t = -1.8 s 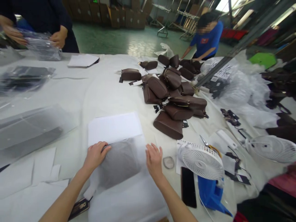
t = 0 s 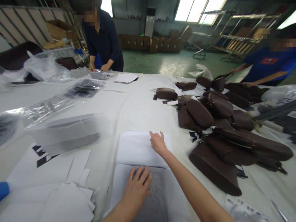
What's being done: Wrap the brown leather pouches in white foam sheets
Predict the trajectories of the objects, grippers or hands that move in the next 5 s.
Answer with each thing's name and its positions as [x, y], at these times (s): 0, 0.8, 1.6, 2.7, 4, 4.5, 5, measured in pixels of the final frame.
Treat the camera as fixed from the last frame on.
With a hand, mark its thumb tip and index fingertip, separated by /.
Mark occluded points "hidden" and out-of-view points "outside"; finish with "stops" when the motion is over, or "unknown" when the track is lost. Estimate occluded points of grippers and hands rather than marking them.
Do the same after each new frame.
brown leather pouch: [148, 194] [144, 192] [142, 193] [138, 190] [136, 180] [135, 180] [140, 186]
white foam sheet: [146, 188] [142, 184] [140, 184] [138, 183] [133, 177] [132, 177] [138, 182]
left hand: [150, 189]/[153, 175] [142, 185]/[145, 178] [142, 194]/[145, 185] [115, 177]/[118, 177] [128, 195]/[137, 185] [128, 194]/[137, 185] [139, 203]/[147, 190]
right hand: [153, 139]/[149, 135] [157, 186]/[151, 185] [154, 190]/[148, 184] [156, 191]/[149, 184] outside outside outside

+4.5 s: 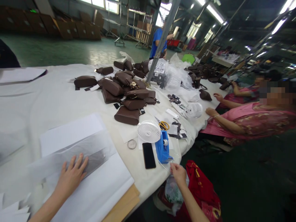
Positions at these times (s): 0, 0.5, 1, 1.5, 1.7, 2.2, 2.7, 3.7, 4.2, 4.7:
brown leather pouch: [84, 157] [88, 156] [88, 158] [89, 158] [90, 157] [88, 158] [89, 159] [79, 165] [89, 158] [92, 155]
white foam sheet: [80, 157] [86, 155] [85, 156] [87, 156] [88, 155] [86, 155] [87, 157] [74, 163] [88, 156] [91, 153]
piece of clear tape: [170, 163] [167, 166] [98, 151] [103, 151] [101, 151] hidden hidden hidden hidden hidden
left hand: [81, 170]/[87, 159] [92, 166]/[95, 155] [93, 164]/[97, 153] [98, 160]/[100, 146] [97, 161]/[100, 146] [63, 170]/[74, 150] [65, 171]/[70, 166] [73, 176]/[76, 163] [76, 173]/[80, 161] [86, 166]/[86, 156]
right hand: [170, 163]/[169, 165] [166, 165]/[167, 167] [99, 148]/[100, 152] [102, 148]/[105, 149] [103, 150]/[106, 148] [87, 160]/[81, 152] [90, 162]/[85, 155] [169, 151]/[169, 154] unknown

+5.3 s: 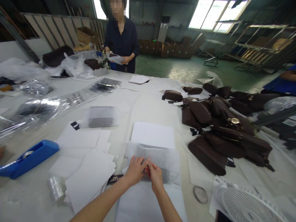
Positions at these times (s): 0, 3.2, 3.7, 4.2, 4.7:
brown leather pouch: [150, 165] hidden [102, 124] stops
white foam sheet: [152, 162] hidden [104, 122] stops
brown leather pouch: [200, 113] [202, 114] [222, 123] [211, 145] [194, 177]
right hand: [148, 161]/[146, 162] [201, 125]/[210, 114] [257, 127]/[252, 117] unknown

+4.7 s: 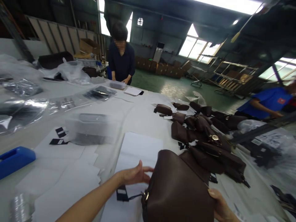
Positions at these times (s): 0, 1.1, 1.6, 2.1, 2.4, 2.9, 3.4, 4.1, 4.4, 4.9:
brown leather pouch: [178, 191] [134, 178] [136, 182] [138, 184] [139, 181] [137, 180] [138, 181] [138, 182] [137, 180] [136, 176]
white foam sheet: [136, 157] [136, 157] [136, 157] [142, 144] [142, 155] [143, 167] [143, 169] [140, 167] stops
left hand: [139, 160]/[154, 171] [126, 195]/[132, 173] [125, 200]/[134, 177] [125, 196]/[137, 181] [133, 195]/[138, 176] [133, 180]/[138, 169] [135, 182]/[140, 176] [137, 192]/[141, 179] [136, 188]/[140, 175] [135, 184]/[140, 172]
right hand: [206, 188]/[196, 184] [180, 220]/[181, 211] [155, 156]/[152, 155] [148, 144]/[146, 145] [149, 166]/[146, 168] [146, 179]/[144, 179] [147, 171]/[146, 175] [149, 135]/[150, 130] outside/[142, 213] outside

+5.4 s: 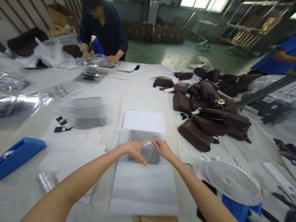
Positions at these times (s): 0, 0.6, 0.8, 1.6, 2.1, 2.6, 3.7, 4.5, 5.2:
brown leather pouch: [144, 149] [145, 151] [145, 151] [143, 151] [143, 151] [144, 150] [144, 152] [138, 150] [135, 148]
white foam sheet: [144, 147] [144, 148] [145, 149] [144, 149] [146, 148] [144, 146] [143, 147] [136, 147] [133, 145]
left hand: [144, 157]/[146, 140] [138, 137]/[137, 138] [137, 137]/[135, 136] [137, 129]/[136, 133] [138, 144]/[142, 142] [145, 129]/[144, 131] [138, 150]/[140, 149] [133, 156]/[140, 150] [130, 154]/[137, 147]
right hand: [153, 139]/[154, 147] [155, 138]/[157, 140] [154, 136]/[156, 137] [145, 151]/[146, 142] [143, 174]/[141, 163] [141, 150]/[141, 139] [157, 151]/[151, 146] [235, 221]/[233, 218] outside

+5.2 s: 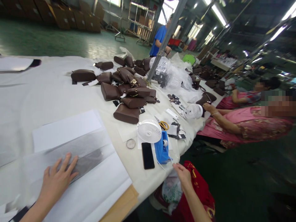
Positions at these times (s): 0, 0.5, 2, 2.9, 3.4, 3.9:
brown leather pouch: [78, 159] [85, 155] [81, 159] [75, 159] [86, 155] [87, 152]
white foam sheet: [74, 157] [83, 153] [78, 158] [72, 157] [85, 152] [87, 150]
piece of clear tape: hidden hidden [172, 152] [170, 166] [106, 160] [83, 158]
left hand: [74, 169]/[79, 157] [80, 167]/[84, 154] [76, 165]/[89, 147] [72, 168]/[70, 158] [74, 168]/[79, 157] [79, 164]/[83, 150]
right hand: [173, 163]/[172, 164] [166, 165]/[166, 167] [171, 152]/[170, 154] [172, 168]/[171, 171] [108, 161]/[108, 160] [81, 156]/[82, 160]

